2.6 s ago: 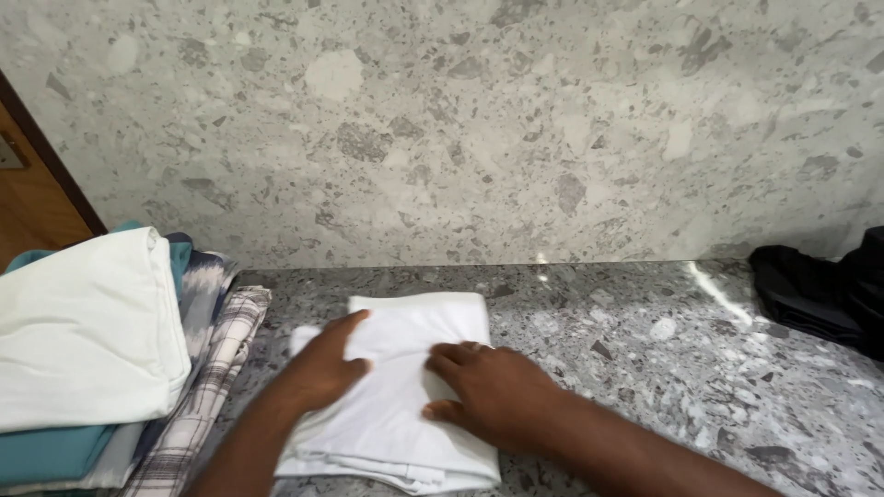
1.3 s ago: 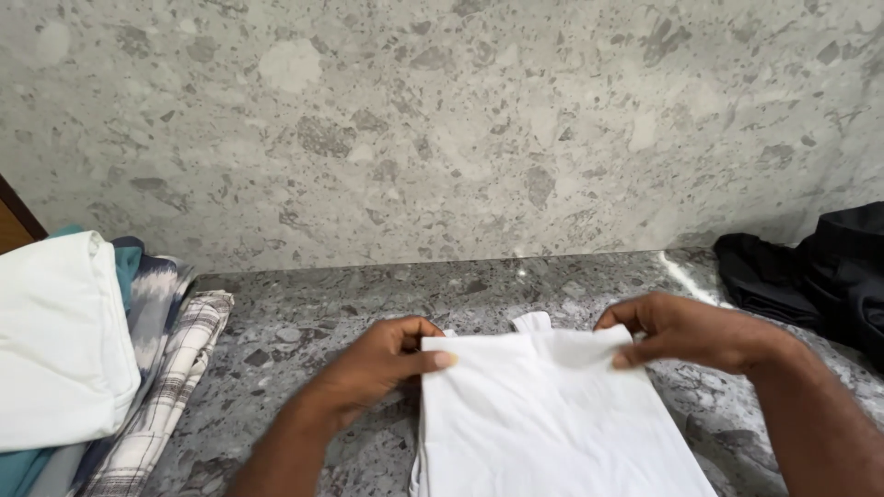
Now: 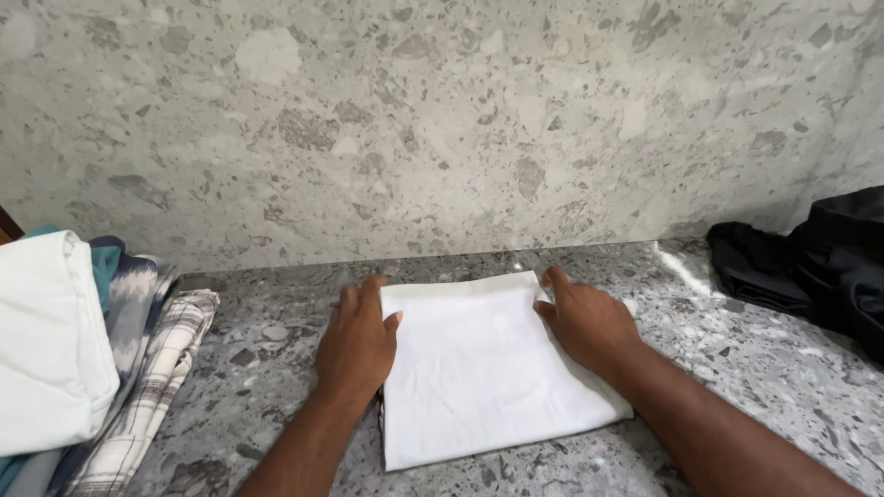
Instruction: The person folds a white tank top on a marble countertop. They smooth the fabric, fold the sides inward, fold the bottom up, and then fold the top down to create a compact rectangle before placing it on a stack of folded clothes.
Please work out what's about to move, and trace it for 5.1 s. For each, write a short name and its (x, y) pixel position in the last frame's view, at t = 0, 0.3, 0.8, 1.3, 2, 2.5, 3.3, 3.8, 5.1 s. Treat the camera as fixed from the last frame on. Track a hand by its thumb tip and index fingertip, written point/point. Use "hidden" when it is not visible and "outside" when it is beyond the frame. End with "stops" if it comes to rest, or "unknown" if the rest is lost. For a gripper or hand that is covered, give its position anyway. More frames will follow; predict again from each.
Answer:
left hand: (399, 319)/(381, 284) (485, 367)/(461, 312) (486, 372)/(426, 316) (472, 327)/(419, 284) (479, 359)/(439, 303) (466, 342)/(385, 299) (487, 392)/(444, 328) (461, 401)/(415, 328) (382, 326)/(382, 332)
right hand: (539, 305)/(548, 283) (484, 327)/(495, 286) (475, 351)/(500, 296) (496, 328)/(529, 270) (468, 343)/(484, 295) (501, 313)/(529, 272) (470, 375)/(483, 318) (529, 347)/(545, 298) (573, 294)/(564, 306)

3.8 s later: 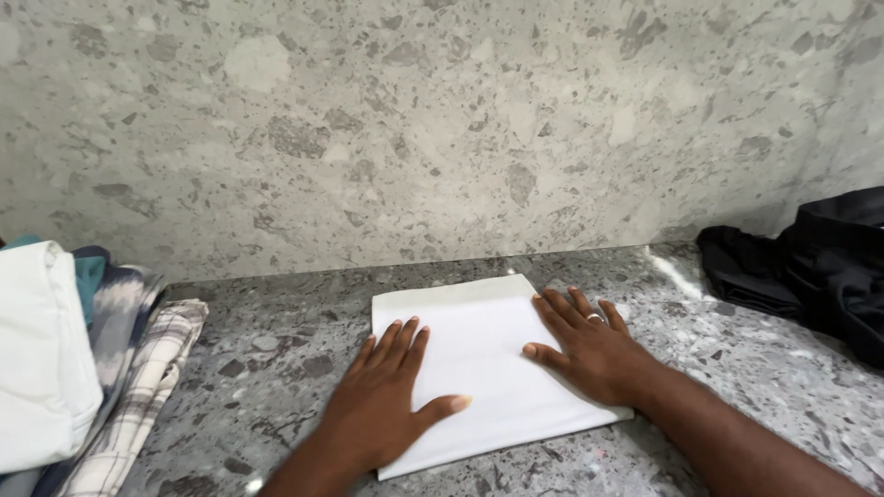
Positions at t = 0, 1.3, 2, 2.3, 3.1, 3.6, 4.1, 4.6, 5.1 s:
white tank top: (477, 373) (483, 352) (492, 388) (489, 381) stops
left hand: (462, 399)/(415, 328) (383, 326)/(383, 332) (387, 342)/(371, 316) (404, 352)/(389, 313) (477, 455)/(475, 405) (351, 311)/(357, 309) (367, 332)/(380, 325) (369, 346)/(385, 324) (352, 330)/(357, 323)
right hand: (529, 346)/(544, 298) (572, 293)/(563, 305) (547, 322)/(551, 282) (549, 308)/(561, 292) (579, 365)/(583, 357) (566, 402)/(563, 370) (563, 397)/(560, 377) (562, 401)/(561, 382) (579, 396)/(578, 383)

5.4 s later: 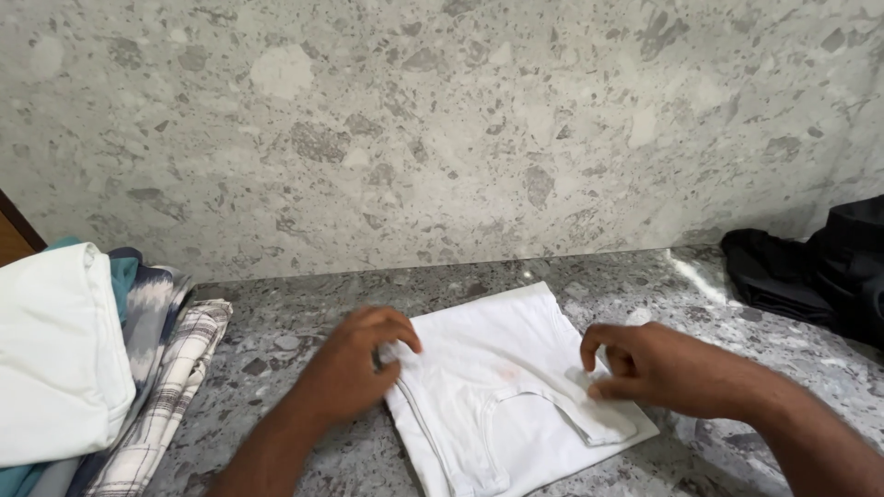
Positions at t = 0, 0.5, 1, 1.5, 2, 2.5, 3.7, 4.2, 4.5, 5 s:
white tank top: (506, 388) (501, 386) (501, 387) (499, 388) (501, 393) (502, 390) (504, 386) (475, 376) (373, 377) outside
left hand: (389, 359)/(408, 353) (459, 490)/(457, 478) (454, 421)/(450, 393) (418, 366)/(385, 358) (406, 349)/(394, 338) (416, 378)/(398, 331) (443, 387)/(411, 316) (399, 366)/(380, 287) (285, 367)/(267, 282) outside
right hand: (587, 390)/(595, 374) (607, 419)/(598, 406) (600, 388)/(596, 365) (538, 336)/(556, 319) (552, 314)/(561, 297) (539, 340)/(521, 315) (544, 351)/(517, 288) (526, 339)/(511, 279) (435, 331)/(416, 265) (92, 317)/(58, 223)

